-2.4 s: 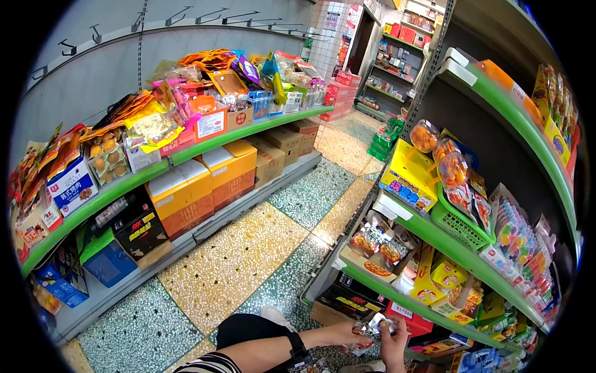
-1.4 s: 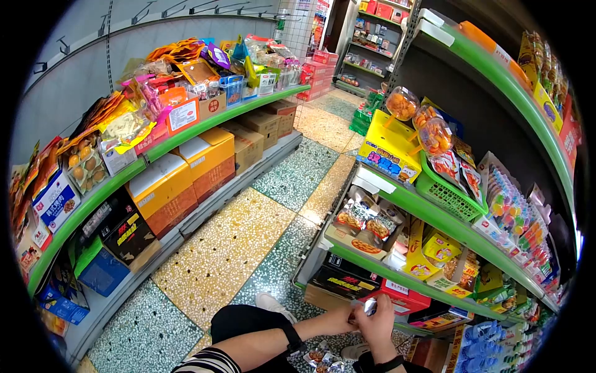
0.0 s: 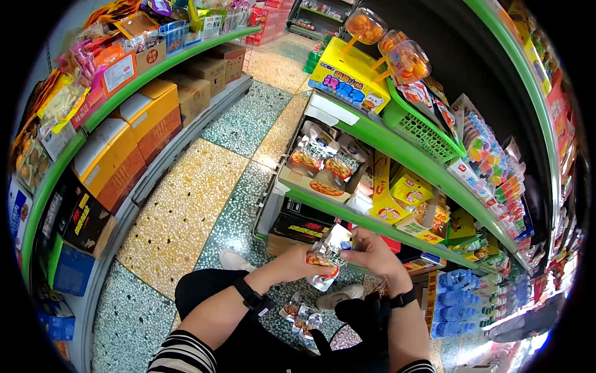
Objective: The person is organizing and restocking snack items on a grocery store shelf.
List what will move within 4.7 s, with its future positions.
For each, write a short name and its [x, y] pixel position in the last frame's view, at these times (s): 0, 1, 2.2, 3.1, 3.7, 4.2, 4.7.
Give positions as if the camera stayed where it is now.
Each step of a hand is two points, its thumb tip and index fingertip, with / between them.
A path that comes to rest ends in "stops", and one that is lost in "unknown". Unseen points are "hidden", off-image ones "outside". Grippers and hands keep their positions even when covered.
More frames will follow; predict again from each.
bunch of silver peanut packets: [328, 256] [349, 167] [334, 172] [342, 167] stops
bunch of silver peanut packets: [306, 321] [306, 321] [306, 321] [306, 321] [307, 318] [311, 314] [305, 308]
left hand: [334, 272]/[331, 262] [321, 247]/[320, 254] [326, 254]/[326, 258] [317, 287]/[311, 278] [323, 282]/[322, 274] [330, 284]/[328, 275] [327, 286]/[322, 278]
right hand: [341, 255]/[341, 241] [369, 161]/[372, 148] [354, 172]/[353, 162] [321, 325]/[323, 326] [308, 323]/[316, 321] [307, 318]/[321, 311] [298, 318]/[309, 307]

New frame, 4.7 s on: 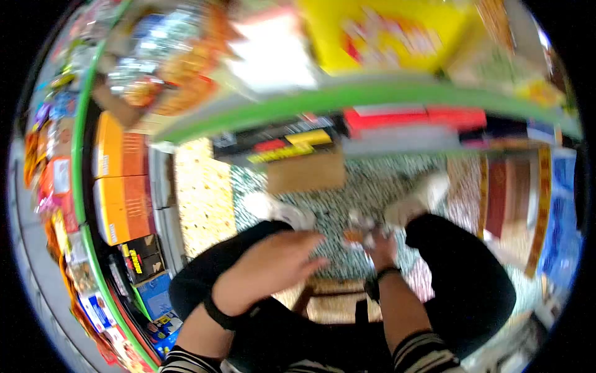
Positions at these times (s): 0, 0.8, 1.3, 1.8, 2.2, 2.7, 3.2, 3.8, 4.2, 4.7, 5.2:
bunch of silver peanut packets: [367, 233] [362, 264] [289, 280] [257, 270] [248, 274] [281, 263] [287, 260] [288, 281] [289, 315] [289, 309] [266, 291]
left hand: [324, 263]/[320, 242] [309, 269]/[299, 226] [265, 313]/[277, 271] [235, 307]/[246, 262] [247, 302]/[256, 263] [260, 303]/[272, 271] [264, 298]/[275, 264] [278, 303]/[291, 278] [261, 333]/[281, 320] [265, 337]/[277, 315] [244, 323]/[264, 307]
right hand: [362, 248]/[377, 225] [362, 253]/[374, 239] [258, 261]/[278, 248] [245, 287]/[247, 251] [219, 312]/[210, 297] unknown

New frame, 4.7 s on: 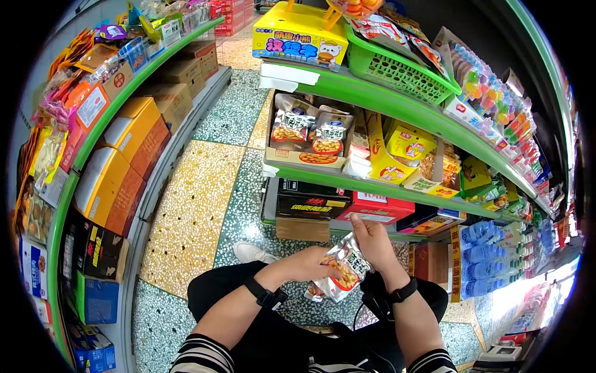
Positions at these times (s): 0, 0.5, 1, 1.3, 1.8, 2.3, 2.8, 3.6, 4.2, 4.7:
bunch of silver peanut packets: [344, 267] [341, 250] [338, 249] [338, 249] [323, 146] [298, 131] [292, 127] stops
left hand: [341, 276]/[340, 269] [335, 263]/[341, 257] [333, 265]/[336, 258] [330, 266]/[333, 262] [304, 214]/[311, 220] [312, 227]/[316, 233] [315, 230]/[319, 235] [319, 234]/[321, 238] [318, 235]/[319, 238] [309, 245]/[305, 242]
right hand: [353, 217]/[354, 238] [339, 246]/[349, 225] [335, 252]/[340, 226] [338, 254]/[334, 226] [322, 162]/[330, 132] [298, 138]/[297, 114] [293, 140]/[293, 114] [294, 138]/[290, 114] [292, 145]/[294, 141] [328, 271]/[331, 269]

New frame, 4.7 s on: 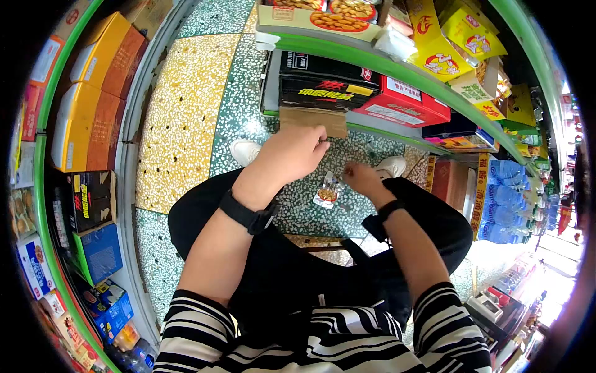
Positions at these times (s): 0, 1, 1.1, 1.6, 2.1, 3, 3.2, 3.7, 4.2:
single silver peanut packet: [328, 191] [327, 196] [336, 192] [369, 156] [370, 118] outside outside outside outside
left hand: [326, 146]/[319, 141] [371, 156]/[364, 144] [366, 151]/[356, 142] [390, 155]/[386, 138] [362, 135]/[354, 134] [335, 109]/[333, 121] [338, 112]/[333, 122] [342, 121]/[339, 127] [389, 111]/[386, 109]
right hand: [344, 176]/[347, 173] [332, 187]/[334, 191] [340, 184]/[346, 183] [398, 148]/[407, 146] [388, 126]/[386, 98] [360, 5]/outside [360, 1]/outside [390, 133]/[389, 126] [386, 191]/[384, 184]

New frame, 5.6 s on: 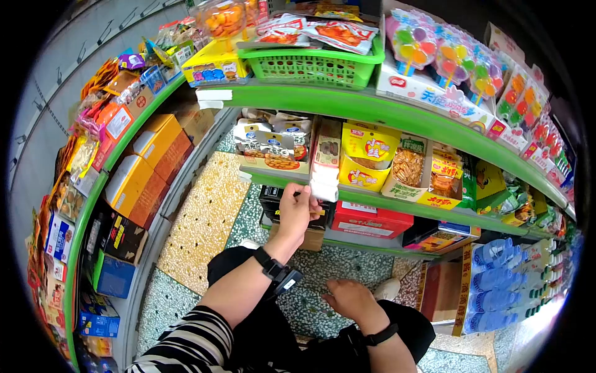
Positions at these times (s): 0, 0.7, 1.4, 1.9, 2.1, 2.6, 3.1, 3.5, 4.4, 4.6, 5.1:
long clear pack of colorful candy: [326, 160] [317, 172] [321, 167] [323, 167] [319, 166] [320, 168] [316, 158] [319, 162] [323, 183] [322, 184] [317, 188]
left hand: [309, 187]/[308, 192] [316, 195]/[315, 198] [309, 187]/[327, 186] [317, 188]/[319, 192] [303, 184]/[325, 187] [305, 188]/[326, 193] [307, 187]/[332, 191] [302, 184]/[319, 191] [316, 224]/[325, 218] [313, 228]/[323, 219] [320, 234]/[329, 229]
right hand: [326, 297]/[333, 290] [314, 300]/[320, 290] [313, 298]/[319, 288] [309, 297]/[315, 288] [309, 297]/[316, 288] [309, 297]/[316, 289] [308, 297]/[315, 289] [308, 298]/[315, 289] [308, 296]/[315, 288] [310, 294]/[317, 287] [323, 211]/[328, 187]

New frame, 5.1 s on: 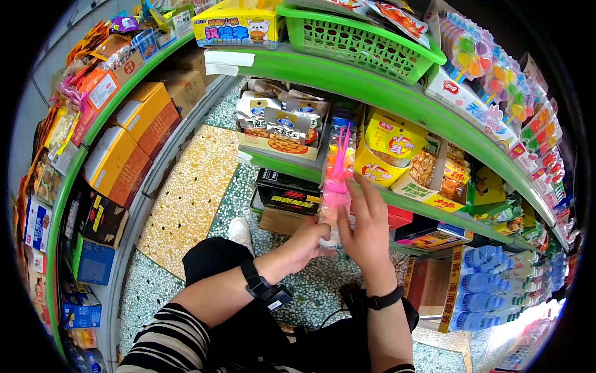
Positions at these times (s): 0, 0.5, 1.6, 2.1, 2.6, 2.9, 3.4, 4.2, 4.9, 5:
long clear pack of colorful candy: [337, 182] [336, 176] [333, 174] [327, 175] [309, 202] [305, 206] [304, 207] [305, 206] [312, 199] [315, 193]
left hand: [331, 230]/[339, 224] [331, 233]/[339, 225] [310, 216]/[330, 211] [317, 200]/[314, 192] [282, 245]/[289, 230] [275, 251]/[287, 235] [274, 251]/[284, 231] [275, 248]/[287, 233] [285, 238]/[293, 226] [291, 229]/[297, 219]
right hand: [343, 208]/[352, 182] [329, 189]/[343, 164] [325, 231]/[345, 205] [320, 236]/[329, 222] [325, 235]/[323, 222] [301, 244]/[311, 224] [299, 243]/[307, 225] [300, 243]/[308, 226] [307, 238]/[312, 224] [311, 237]/[315, 223]

